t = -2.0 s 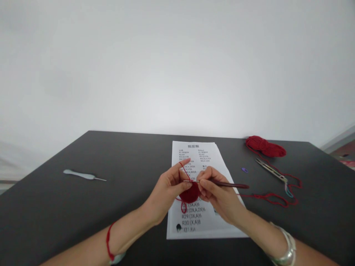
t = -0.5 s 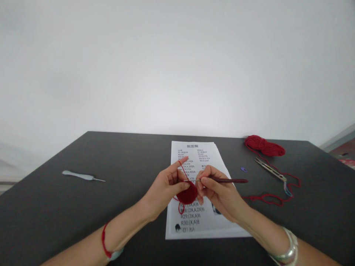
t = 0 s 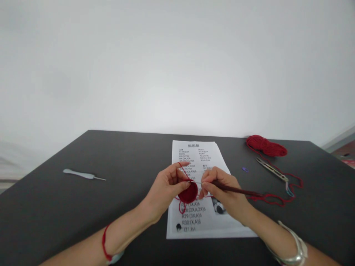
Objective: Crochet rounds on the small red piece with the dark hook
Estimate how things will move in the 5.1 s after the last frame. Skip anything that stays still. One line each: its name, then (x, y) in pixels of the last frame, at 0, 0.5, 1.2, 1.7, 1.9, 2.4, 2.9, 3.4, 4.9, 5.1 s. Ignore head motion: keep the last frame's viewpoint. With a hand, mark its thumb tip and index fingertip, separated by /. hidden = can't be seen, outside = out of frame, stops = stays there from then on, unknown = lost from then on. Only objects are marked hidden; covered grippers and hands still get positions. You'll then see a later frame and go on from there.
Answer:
small round red crochet piece: (189, 192) (189, 191) (187, 195) (188, 191) (188, 191) (190, 194) (188, 194) (181, 196) (189, 193) (189, 197)
dark wooden-handled crochet hook: (226, 188) (226, 203) (205, 223) (227, 202) (225, 216) (221, 188) (226, 195) (230, 191) (216, 213) (214, 216)
left hand: (193, 183)/(190, 165) (191, 181)/(188, 163) (194, 183)/(191, 166) (187, 182)/(192, 164) (186, 182)/(192, 165) (194, 185)/(192, 162) (192, 185)/(192, 163) (187, 188)/(194, 169) (191, 183)/(190, 168) (195, 188)/(194, 170)
right hand: (202, 184)/(207, 188) (200, 189)/(203, 195) (195, 192)/(191, 202) (202, 187)/(205, 195) (202, 195)/(204, 208) (199, 182)/(204, 187) (200, 185)/(204, 188) (205, 189)/(210, 193) (197, 192)/(196, 199) (195, 196)/(192, 204)

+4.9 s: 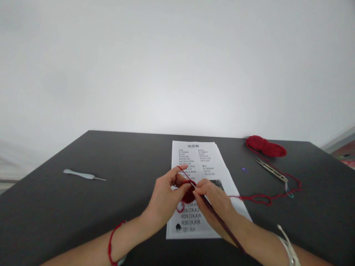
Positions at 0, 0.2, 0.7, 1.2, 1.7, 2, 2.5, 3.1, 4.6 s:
small round red crochet piece: (189, 194) (189, 198) (187, 189) (190, 193) (187, 193) (182, 193) (186, 191) (186, 191) (186, 187)
dark wooden-handled crochet hook: (215, 214) (214, 217) (216, 214) (220, 184) (226, 197) (230, 191) (222, 177) (226, 191) (226, 203)
left hand: (191, 184)/(190, 169) (194, 189)/(194, 171) (188, 181)/(190, 165) (192, 183)/(191, 163) (193, 185)/(193, 167) (189, 186)/(193, 169) (191, 187)/(195, 173) (192, 181)/(190, 170) (185, 180)/(192, 181)
right hand: (197, 193)/(196, 200) (194, 197)/(192, 205) (199, 194)/(198, 203) (200, 181)/(204, 186) (201, 187)/(205, 190) (203, 187)/(210, 190) (206, 179)/(211, 183) (202, 185)/(206, 189) (200, 188)/(204, 196)

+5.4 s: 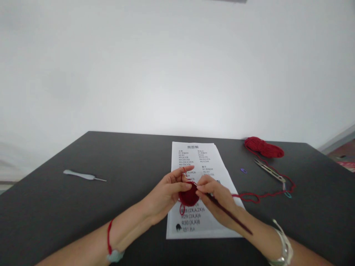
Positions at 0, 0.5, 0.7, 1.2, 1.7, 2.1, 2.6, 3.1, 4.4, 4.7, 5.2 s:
small round red crochet piece: (189, 195) (181, 193) (178, 195) (189, 190) (187, 191) (189, 197) (187, 193) (189, 192) (178, 200) (188, 192) (187, 194)
dark wooden-handled crochet hook: (220, 206) (228, 189) (228, 188) (224, 186) (223, 197) (212, 216) (212, 222) (222, 182) (228, 189) (219, 180) (224, 187)
left hand: (193, 187)/(193, 167) (188, 186)/(193, 170) (187, 189)/(194, 175) (193, 184)/(192, 171) (191, 182)/(189, 169) (195, 186)/(192, 171) (192, 183)/(189, 167) (189, 183)/(191, 176) (186, 195)/(197, 180) (191, 184)/(192, 170) (192, 185)/(191, 170)
right hand: (198, 192)/(198, 197) (204, 187)/(208, 191) (206, 190)/(212, 190) (203, 181)/(207, 184) (200, 186)/(203, 193) (196, 193)/(195, 202) (196, 197)/(193, 207) (202, 180)/(208, 186) (207, 195)/(213, 193) (204, 177)/(207, 181) (203, 184)/(208, 186)

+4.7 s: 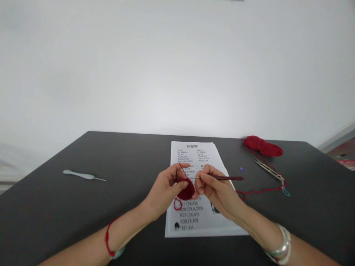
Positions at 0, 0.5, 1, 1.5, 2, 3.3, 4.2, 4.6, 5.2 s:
small round red crochet piece: (186, 190) (186, 192) (186, 191) (187, 196) (187, 188) (187, 195) (178, 197) (186, 187) (187, 190)
dark wooden-handled crochet hook: (217, 178) (222, 184) (222, 204) (212, 213) (214, 219) (218, 203) (221, 180) (218, 179) (219, 178)
left hand: (189, 183)/(190, 168) (190, 183)/(189, 168) (189, 182)/(187, 168) (194, 186)/(191, 170) (187, 180)/(187, 166) (192, 186)/(192, 169) (186, 190)/(192, 177) (191, 181)/(190, 170) (191, 181)/(192, 170)
right hand: (202, 175)/(205, 179) (201, 182)/(206, 184) (198, 189)/(200, 196) (194, 193)/(192, 201) (196, 195)/(195, 203) (196, 191)/(196, 196) (206, 183)/(211, 185) (202, 174)/(205, 180) (201, 176)/(205, 179)

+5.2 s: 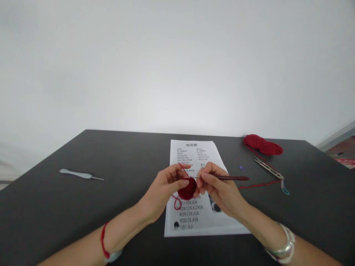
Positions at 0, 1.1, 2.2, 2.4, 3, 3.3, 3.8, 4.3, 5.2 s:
small round red crochet piece: (187, 189) (187, 189) (185, 186) (187, 187) (187, 193) (181, 192) (177, 196) (181, 192) (186, 191)
dark wooden-handled crochet hook: (220, 177) (219, 209) (225, 204) (225, 188) (217, 204) (227, 183) (226, 184) (220, 176) (225, 186)
left hand: (191, 180)/(192, 169) (191, 180)/(188, 168) (180, 179)/(187, 178) (184, 180)/(185, 182) (192, 185)/(193, 168) (188, 184)/(192, 166) (186, 190)/(194, 174) (188, 190)/(195, 176) (191, 183)/(190, 169)
right hand: (201, 174)/(205, 178) (197, 188)/(198, 196) (200, 186)/(202, 195) (199, 182)/(205, 188) (196, 189)/(196, 195) (201, 183)/(207, 184) (204, 186)/(209, 186) (206, 179)/(211, 181) (199, 182)/(205, 187)

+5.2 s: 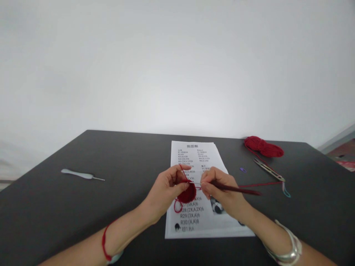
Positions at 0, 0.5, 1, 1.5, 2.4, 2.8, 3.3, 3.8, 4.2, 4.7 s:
small round red crochet piece: (187, 193) (189, 193) (189, 192) (189, 192) (187, 187) (191, 193) (188, 192) (182, 193) (177, 197) (187, 191)
dark wooden-handled crochet hook: (226, 188) (227, 191) (226, 196) (218, 216) (228, 205) (221, 189) (221, 192) (229, 187) (229, 187) (220, 177)
left hand: (192, 185)/(191, 171) (193, 183)/(191, 170) (190, 182)/(190, 169) (190, 185)/(190, 171) (182, 180)/(190, 175) (193, 185)/(193, 169) (193, 184)/(193, 169) (190, 186)/(193, 171) (185, 192)/(195, 178) (190, 185)/(194, 173)
right hand: (200, 184)/(206, 189) (201, 183)/(206, 190) (201, 185)/(205, 192) (198, 193)/(197, 201) (202, 188)/(203, 196) (199, 182)/(204, 188) (198, 184)/(201, 186) (203, 185)/(208, 187) (207, 190)/(212, 191) (203, 178)/(208, 181)

